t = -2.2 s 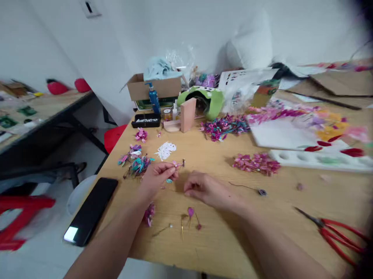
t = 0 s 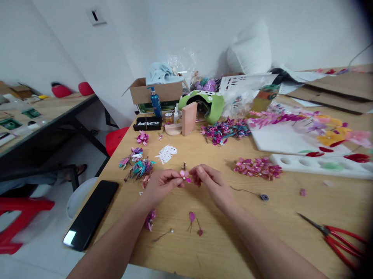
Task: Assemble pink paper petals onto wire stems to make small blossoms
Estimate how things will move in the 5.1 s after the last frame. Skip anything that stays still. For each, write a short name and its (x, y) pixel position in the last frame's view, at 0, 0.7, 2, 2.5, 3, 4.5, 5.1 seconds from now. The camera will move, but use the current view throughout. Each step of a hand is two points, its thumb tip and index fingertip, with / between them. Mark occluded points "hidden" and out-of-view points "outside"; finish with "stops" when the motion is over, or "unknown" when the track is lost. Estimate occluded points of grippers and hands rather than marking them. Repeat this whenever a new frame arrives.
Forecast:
pink paper blossom on wire stems: (185, 176) (191, 189) (178, 169) (179, 170) (182, 177) (179, 171) (176, 167)
magenta petal on wire: (192, 217) (192, 217) (191, 217) (189, 216) (184, 181) hidden hidden
left hand: (184, 180)/(185, 182) (189, 192)/(188, 200) (178, 176)/(179, 181) (179, 176)/(179, 182) (183, 181)/(184, 185) (180, 177)/(179, 181) (177, 172)/(177, 174)
right hand: (196, 169)/(191, 177) (188, 186)/(190, 188) (191, 218)/(193, 216) (192, 213)/(191, 216) (187, 185)/(186, 187) (189, 182)/(190, 181) (204, 230)/(210, 237)

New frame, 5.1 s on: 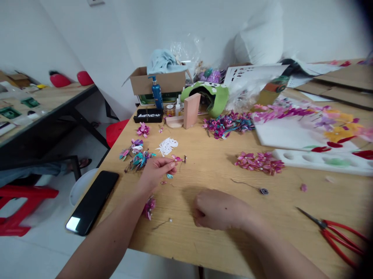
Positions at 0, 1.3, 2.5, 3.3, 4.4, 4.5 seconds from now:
pink paper blossom on wire stems: (176, 160) (183, 168) (187, 174) (164, 150) (117, 143) (117, 142)
left hand: (177, 164)/(177, 166) (184, 174)/(186, 178) (183, 178)/(188, 183) (163, 156)/(165, 161) (123, 145)/(121, 150) (123, 146)/(122, 150)
right hand: (202, 220)/(208, 227) (188, 176)/(182, 177) (187, 177)/(184, 174) (189, 175)/(187, 169) (160, 207)/(150, 201) (164, 200)/(157, 198)

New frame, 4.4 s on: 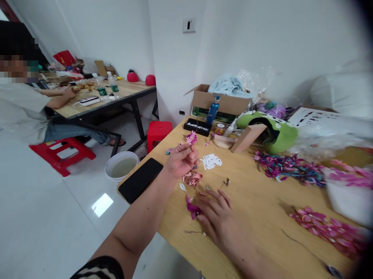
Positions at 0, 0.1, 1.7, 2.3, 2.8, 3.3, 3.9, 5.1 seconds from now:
pink paper blossom on wire stems: (191, 143) (192, 142) (312, 223) (292, 217) stops
left hand: (194, 146)/(192, 150) (195, 148)/(194, 150) (322, 232)/(316, 235) (299, 223)/(295, 228) (302, 222)/(292, 232) (290, 216)/(287, 226) stops
right hand: (201, 215)/(193, 205) (207, 211)/(200, 205) (294, 210)/(283, 205) (323, 227)/(299, 235) (309, 227)/(297, 235) (312, 221)/(300, 237) (311, 221)/(299, 237) (313, 217)/(301, 236)

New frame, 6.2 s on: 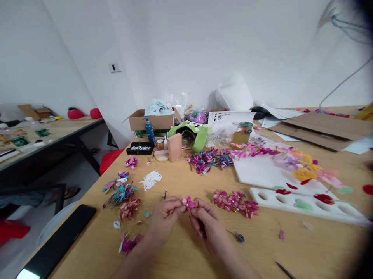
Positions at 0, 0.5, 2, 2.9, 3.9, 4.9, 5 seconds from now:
pink paper blossom on wire stems: (189, 203) (175, 190) (186, 200) (186, 207) (187, 242) (184, 235) (184, 236)
left hand: (187, 206)/(192, 210) (176, 195)/(178, 193) (181, 207)/(188, 209) (186, 212)/(191, 219) (184, 239)/(186, 248) (181, 236)/(186, 238) (182, 238)/(186, 241)
right hand: (190, 208)/(193, 215) (177, 241)/(175, 245) (188, 202)/(183, 213) (192, 206)/(193, 218) (191, 229)/(193, 233) (189, 224)/(190, 234) (188, 225)/(190, 234)

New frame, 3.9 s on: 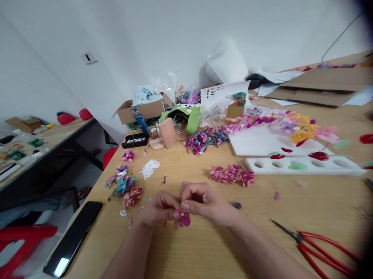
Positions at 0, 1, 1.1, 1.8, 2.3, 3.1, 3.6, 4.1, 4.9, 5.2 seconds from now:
pink paper blossom on wire stems: (182, 218) (179, 213) (179, 214) (177, 185) (181, 186) (180, 185) (182, 187) (188, 193) (194, 207) (194, 212)
left hand: (180, 216)/(184, 222) (177, 214)/(182, 214) (177, 215)/(183, 217) (176, 189)/(183, 189) (176, 191)/(184, 188) (177, 191)/(184, 186) (179, 191)/(186, 193) (187, 195)/(193, 203) (192, 208)/(194, 218) (193, 212)/(195, 222)
right hand: (183, 206)/(187, 210) (181, 202)/(185, 210) (180, 204)/(186, 210) (188, 180)/(188, 193) (182, 191)/(185, 199) (181, 191)/(186, 199) (186, 182)/(186, 193) (191, 176)/(191, 181) (188, 200)/(190, 202) (189, 204)/(192, 206)

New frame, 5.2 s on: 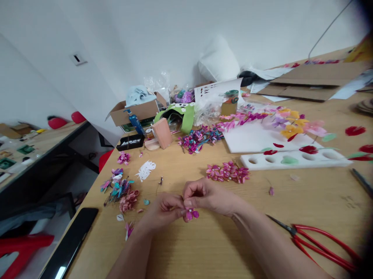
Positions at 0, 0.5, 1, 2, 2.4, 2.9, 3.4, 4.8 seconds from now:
pink paper blossom on wire stems: (191, 212) (192, 214) (186, 206) (186, 205) (189, 210) (179, 193) (180, 196) (177, 189)
left hand: (189, 212)/(192, 222) (189, 215)/(190, 225) (184, 209)/(189, 213) (185, 207)/(190, 211) (186, 211)/(191, 215) (180, 196)/(183, 199) (179, 199)/(183, 204) (176, 193)/(182, 193)
right hand: (184, 205)/(188, 207) (184, 209)/(190, 212) (184, 194)/(188, 204) (183, 195)/(185, 200) (182, 205)/(186, 208) (185, 179)/(187, 198) (182, 192)/(185, 200) (178, 191)/(183, 201)

